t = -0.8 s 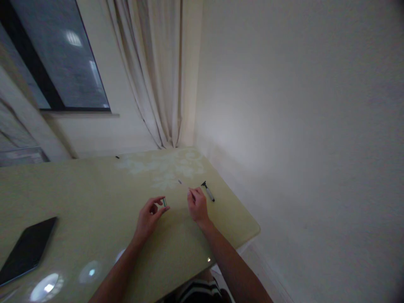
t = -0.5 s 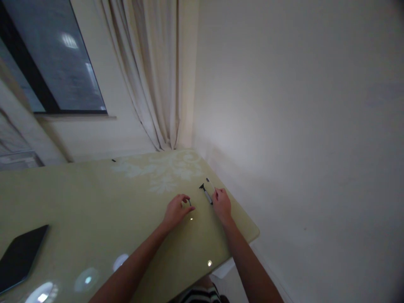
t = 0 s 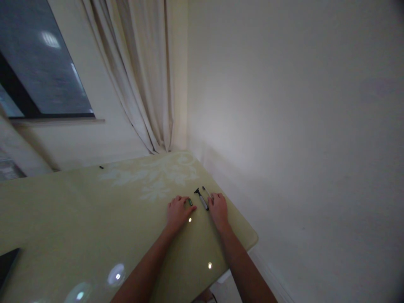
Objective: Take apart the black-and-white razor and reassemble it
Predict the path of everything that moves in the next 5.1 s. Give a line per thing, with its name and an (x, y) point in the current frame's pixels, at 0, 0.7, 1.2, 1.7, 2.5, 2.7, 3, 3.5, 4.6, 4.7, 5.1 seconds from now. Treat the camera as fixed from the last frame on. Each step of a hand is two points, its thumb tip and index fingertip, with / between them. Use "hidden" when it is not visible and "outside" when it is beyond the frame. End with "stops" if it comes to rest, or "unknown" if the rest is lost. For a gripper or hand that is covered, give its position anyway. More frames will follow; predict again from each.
black-and-white razor handle: (203, 200) (187, 204) (149, 213) (149, 214) (150, 213) (146, 216) (163, 214) (166, 224) (204, 194) (206, 193) (198, 195)
white toothbrush with dark bristles: (208, 194) (211, 199) (211, 199) (210, 195) (157, 209) stops
green-and-black razor cartridge: (190, 202) (137, 217) (130, 222) (130, 218) (129, 219) (129, 219) (129, 219) (129, 219) (129, 219) (129, 219) (133, 217)
green-and-black razor cartridge: (196, 190) (178, 195) (145, 202) (145, 202) (143, 202) (141, 205) (162, 198) (150, 215) (191, 196) stops
left hand: (193, 206)/(188, 199) (139, 217)/(138, 213) (134, 224)/(133, 218) (133, 221)/(133, 214) (150, 217)/(143, 227) (149, 219)/(144, 230) (161, 224)/(157, 232) (151, 217)/(153, 209) (193, 201)/(193, 197) (196, 198)/(196, 195) (155, 210)/(153, 203)
right hand: (211, 197)/(210, 196) (189, 207)/(187, 205) (147, 217)/(147, 213) (215, 199)/(214, 195) (161, 214)/(162, 207) (170, 208)/(170, 209) (162, 208)/(160, 215) (160, 222)/(158, 223) (209, 181)/(205, 186) (212, 181)/(207, 186) (199, 183)/(196, 188)

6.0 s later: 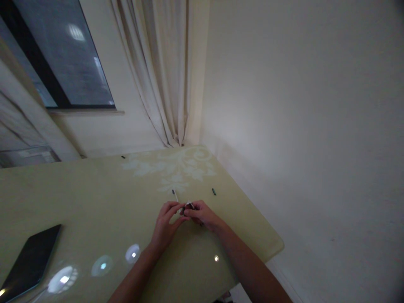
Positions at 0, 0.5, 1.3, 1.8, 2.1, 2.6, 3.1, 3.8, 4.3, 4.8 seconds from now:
black-and-white razor handle: (195, 213) (193, 213) (191, 211) (190, 216) (190, 217) (190, 217) (190, 219) (191, 216) (192, 202) (220, 190)
green-and-black razor cartridge: (182, 210) (181, 209) (179, 207) (181, 209) (181, 210) (182, 213) (182, 215) (182, 212) (180, 198) (215, 184)
left hand: (187, 215)/(185, 206) (185, 210)/(187, 210) (179, 213)/(181, 203) (182, 216)/(183, 205) (183, 218)/(182, 205) (184, 220)/(184, 208) (186, 221)/(186, 210) (186, 220)/(185, 208) (176, 207)/(175, 200) (179, 213)/(175, 221)
right hand: (184, 212)/(184, 215) (183, 212)/(184, 213) (188, 209)/(181, 220) (187, 212)/(185, 225) (187, 212)/(187, 225) (182, 221)/(189, 226) (178, 224)/(187, 228) (180, 223)/(189, 226) (188, 202)/(189, 206) (219, 191)/(219, 190)

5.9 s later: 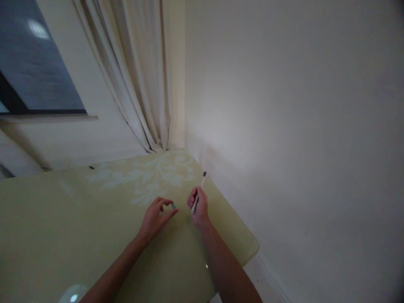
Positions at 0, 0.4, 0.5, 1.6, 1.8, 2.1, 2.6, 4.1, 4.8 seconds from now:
white toothbrush with dark bristles: (199, 192) (141, 213) (136, 212) (146, 213) (145, 215) (147, 215) (142, 224) (142, 225) (147, 216)
green-and-black razor cartridge: (174, 206) (144, 223) (140, 223) hidden hidden (134, 220) (132, 222) stops
left hand: (177, 209)/(173, 204) (147, 229)/(144, 219) (143, 226)/(140, 218) (151, 235)/(150, 220) (151, 234)/(150, 220) (139, 224)/(136, 212) (138, 223)/(135, 212) (133, 224)/(132, 212) (134, 224)/(133, 213)
right hand: (196, 187)/(192, 196) (144, 218)/(147, 228) (140, 219)/(143, 226) (141, 231)/(146, 232) (142, 227)/(145, 231) (156, 210)/(157, 226) (150, 217)/(159, 226) (148, 220)/(152, 229) (151, 217)/(157, 223)

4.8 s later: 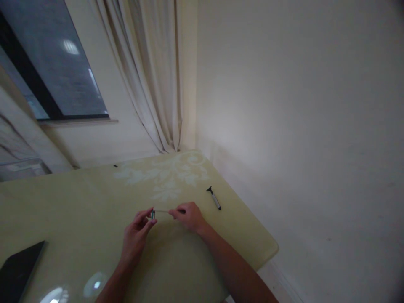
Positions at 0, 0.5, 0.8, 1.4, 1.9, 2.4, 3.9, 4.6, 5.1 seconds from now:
black-and-white razor handle: (215, 199) (215, 199) (215, 199) (215, 199) (215, 199) (215, 199) (170, 207) (158, 214) (158, 214)
white toothbrush with dark bristles: (167, 211) (171, 208) (169, 212) (169, 212) (204, 185) (224, 191) (225, 196) (219, 190) (167, 202)
green-and-black razor cartridge: (209, 189) (209, 189) (209, 189) (209, 189) (209, 189) (209, 189) (163, 201) (155, 201) (155, 201)
green-and-black razor cartridge: (153, 215) (153, 214) (153, 215) (153, 214) (169, 217) (204, 198) (144, 217) (140, 217) (139, 217)
left hand: (156, 218)/(153, 208) (156, 217)/(155, 208) (157, 217)/(156, 207) (158, 216)/(156, 207) (174, 220)/(171, 210) (209, 201)/(205, 195) (145, 219)/(145, 213) (142, 219)/(142, 213) (141, 217)/(140, 211)
right hand: (169, 213)/(174, 219) (172, 209)/(177, 217) (171, 211)/(174, 219) (171, 212)/(175, 219) (206, 186)/(205, 196) (227, 193)/(224, 197) (172, 208)/(174, 210) (218, 191)/(220, 187) (174, 206)/(171, 202)

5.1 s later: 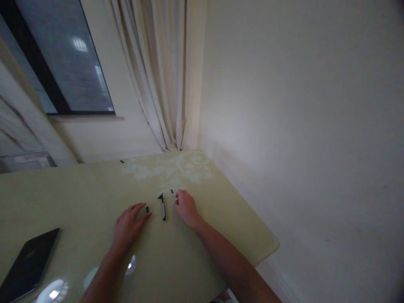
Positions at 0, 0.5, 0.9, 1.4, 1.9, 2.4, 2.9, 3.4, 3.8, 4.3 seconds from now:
black-and-white razor handle: (163, 209) (163, 208) (183, 215) (181, 223) (196, 203) (216, 191) (206, 195) (190, 207) (189, 211) (187, 212)
green-and-black razor cartridge: (160, 196) (160, 195) (174, 200) (171, 213) (179, 210) (207, 191) stops
green-and-black razor cartridge: (147, 210) (147, 210) (147, 210) (147, 210) (147, 210) (147, 210) (148, 211) (174, 205) (180, 206) hidden
left hand: (147, 210)/(146, 205) (166, 212)/(162, 221) (172, 212)/(173, 216) (172, 220)/(172, 210) (184, 216)/(180, 206) (209, 196)/(205, 188) (145, 215)/(142, 205) (176, 213)/(173, 203) (182, 216)/(178, 205) (176, 208)/(178, 219)
right hand: (179, 201)/(175, 198) (185, 200)/(187, 204) (179, 203)/(173, 214) (175, 215)/(176, 228) (196, 188)/(191, 203) (220, 177)/(216, 187) (204, 182)/(202, 191) (182, 202)/(179, 208) (179, 208)/(177, 212) (180, 214)/(182, 216)

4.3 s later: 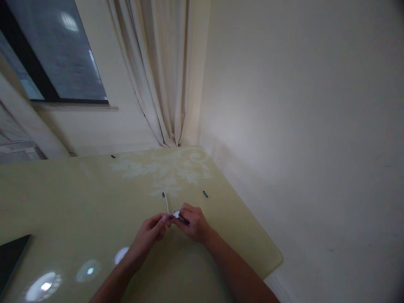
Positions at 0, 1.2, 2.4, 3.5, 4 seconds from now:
left hand: (168, 215)/(170, 226) (170, 229)/(170, 214) (172, 228)/(173, 213) (165, 220)/(165, 208) (166, 220)/(166, 209)

